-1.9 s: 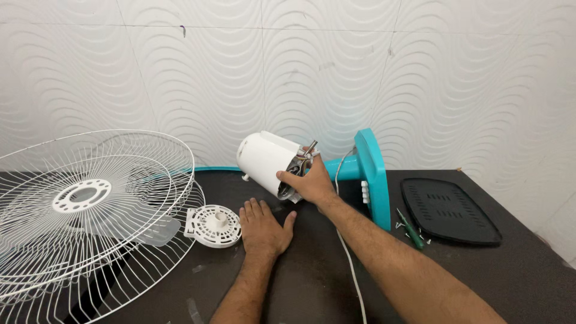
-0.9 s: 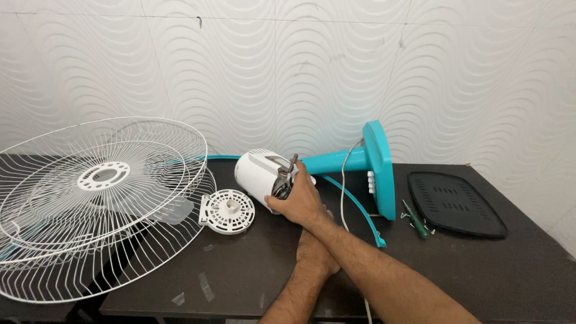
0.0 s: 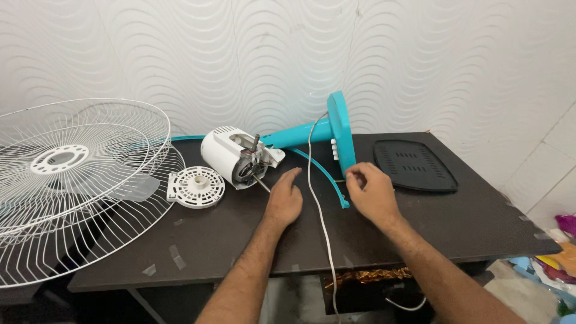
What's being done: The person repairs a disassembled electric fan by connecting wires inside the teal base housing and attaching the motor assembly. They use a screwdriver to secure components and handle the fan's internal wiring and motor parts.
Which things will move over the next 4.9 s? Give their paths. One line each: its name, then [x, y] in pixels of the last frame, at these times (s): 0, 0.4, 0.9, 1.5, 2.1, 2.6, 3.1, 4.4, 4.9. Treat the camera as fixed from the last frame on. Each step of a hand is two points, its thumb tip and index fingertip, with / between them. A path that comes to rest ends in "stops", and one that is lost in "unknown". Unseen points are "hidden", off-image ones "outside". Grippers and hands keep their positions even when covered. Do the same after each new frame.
teal fan base housing: [337, 133] [337, 133] [337, 133] [337, 133] [337, 133] [337, 133] [335, 135] [309, 147] [315, 151]
push-button switch assembly: [335, 149] [335, 149] [335, 149] [335, 149] [335, 149] [335, 149] hidden [302, 157] [301, 159]
white power cord: [324, 225] [324, 225] [297, 233] [271, 237] [281, 267] stops
curved teal plastic rim strip: [326, 174] [324, 171] [322, 164] [323, 172] [321, 169] [318, 163] [336, 193] stops
left hand: [292, 187]/[298, 169] [282, 188]/[283, 181] [291, 198]/[291, 196] [264, 197]/[262, 188] [337, 197]/[339, 187] [331, 202]/[325, 194] [358, 163]/[327, 145] [296, 161]/[274, 154] [308, 155]/[293, 131]
right hand: [348, 173]/[347, 170] [337, 195]/[344, 192] [326, 185]/[335, 181] [291, 192]/[285, 189] [361, 230]/[353, 223] [372, 177]/[371, 171] [370, 184]/[366, 177] [338, 194]/[336, 182] [347, 191]/[345, 188]

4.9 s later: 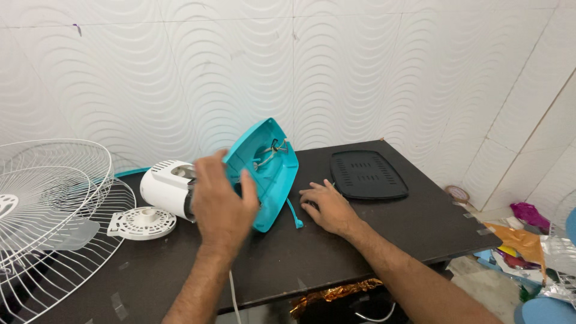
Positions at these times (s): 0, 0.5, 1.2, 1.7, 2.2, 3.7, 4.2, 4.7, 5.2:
left hand: [250, 179]/[231, 157] [236, 195]/[215, 168] [238, 196]/[212, 168] [236, 199]/[211, 167] [238, 209]/[203, 176] [243, 206]/[226, 192] [244, 211]/[224, 195] [241, 205]/[227, 197] [239, 206]/[224, 197]
right hand: [306, 206]/[304, 203] [292, 190]/[291, 181] [246, 195]/[250, 179] [246, 195]/[251, 183] [243, 197]/[245, 179] [245, 193]/[253, 184] [244, 196]/[253, 190] [239, 199]/[247, 177] [241, 201]/[250, 183]

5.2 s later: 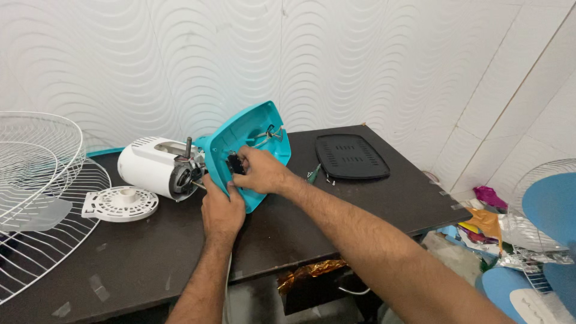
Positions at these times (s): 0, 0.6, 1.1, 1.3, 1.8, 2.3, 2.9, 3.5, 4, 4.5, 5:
left hand: [233, 184]/[216, 176] [228, 184]/[220, 170] [227, 185]/[219, 171] [228, 186]/[219, 170] [228, 183]/[219, 171] [232, 184]/[210, 166] [229, 185]/[208, 165] [227, 173]/[218, 167] [227, 174]/[218, 168] [223, 174]/[214, 166] [221, 175]/[213, 165]
right hand: [234, 180]/[242, 163] [234, 182]/[246, 176] [235, 183]/[248, 178] [235, 182]/[247, 177] [233, 179]/[247, 173] [234, 182]/[245, 163] [233, 185]/[244, 165] [242, 195]/[247, 186] [242, 192]/[248, 190] [238, 193]/[244, 178] [227, 184]/[243, 176]

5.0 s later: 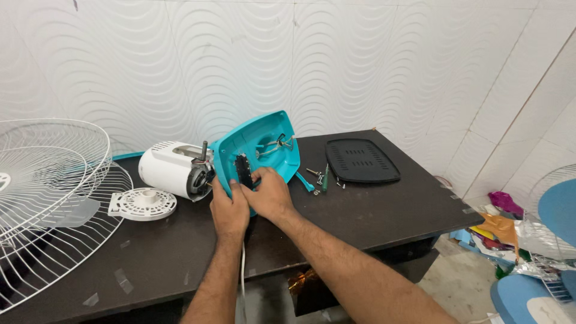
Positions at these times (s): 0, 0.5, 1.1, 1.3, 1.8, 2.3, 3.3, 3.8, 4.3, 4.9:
push-button switch assembly: [244, 172] [246, 171] [247, 172] [248, 170] [244, 166] [245, 166] [270, 175] [282, 184] stops
left hand: [233, 179]/[224, 170] [232, 183]/[226, 180] [233, 183]/[228, 182] [232, 183]/[228, 183] [232, 183]/[226, 181] [232, 183]/[228, 183] [238, 182]/[221, 175] [279, 196]/[270, 174] [272, 188]/[265, 174] [267, 187]/[261, 180]
right hand: [238, 188]/[253, 180] [248, 187]/[255, 171] [249, 191]/[257, 180] [249, 189]/[258, 180] [238, 173]/[250, 163] [241, 176]/[253, 168] [280, 172]/[274, 168] [286, 185]/[286, 175] [291, 181]/[290, 171] [287, 186]/[285, 172]

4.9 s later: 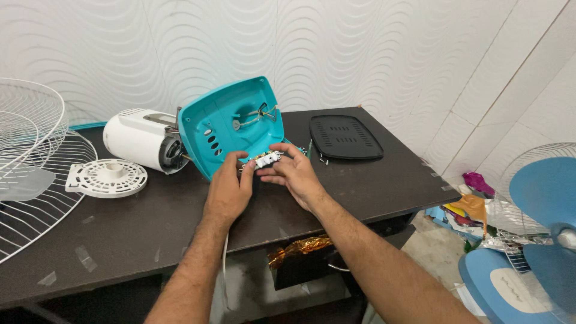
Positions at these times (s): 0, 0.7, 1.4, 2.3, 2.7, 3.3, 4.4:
push-button switch assembly: [264, 160] [261, 163] [260, 163] [261, 163] [260, 161] [264, 162] [333, 135]
left hand: [251, 163]/[244, 155] [250, 164]/[242, 148] [256, 166]/[244, 147] [253, 169]/[239, 146] [246, 169]/[238, 149] [247, 163]/[237, 148] [252, 171]/[246, 168]
right hand: [272, 162]/[269, 148] [272, 157]/[271, 158] [269, 161]/[270, 156] [269, 160]/[270, 160] [274, 157]/[273, 156] [273, 157]/[271, 158] [329, 135]/[345, 133]

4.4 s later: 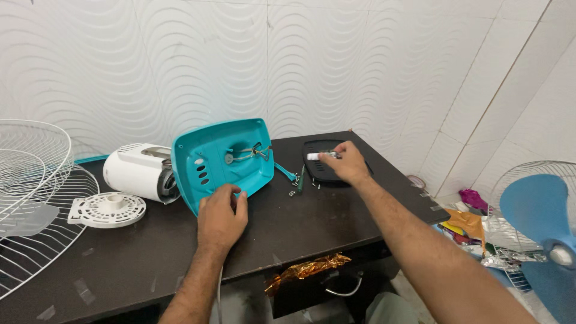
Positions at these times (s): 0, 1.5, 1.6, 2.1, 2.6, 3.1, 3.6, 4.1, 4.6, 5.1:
teal fan base housing: [223, 164] [221, 168] [221, 169] [224, 169] [224, 172] [227, 171] [223, 170] [228, 176] [226, 172] [223, 178]
white cylindrical capacitor with wires: [229, 158] [226, 159] [227, 161] [247, 176] [271, 165] [242, 187] [242, 183] [243, 160] hidden hidden
left hand: [244, 197]/[238, 193] [193, 198]/[168, 176] [192, 197]/[166, 176] [184, 195]/[152, 176] [185, 197]/[173, 188] [189, 196]/[179, 188] [181, 192]/[144, 174] [256, 187]/[253, 179] [254, 184]/[250, 165] [255, 177]/[252, 157]
right hand: [320, 157]/[335, 153] [239, 175]/[233, 157] [238, 176]/[232, 159] [246, 180]/[246, 166] [278, 148]/[279, 147] [261, 183]/[243, 170] [252, 184]/[248, 172] [251, 171]/[253, 167] [292, 153]/[287, 148] [274, 168]/[276, 156]

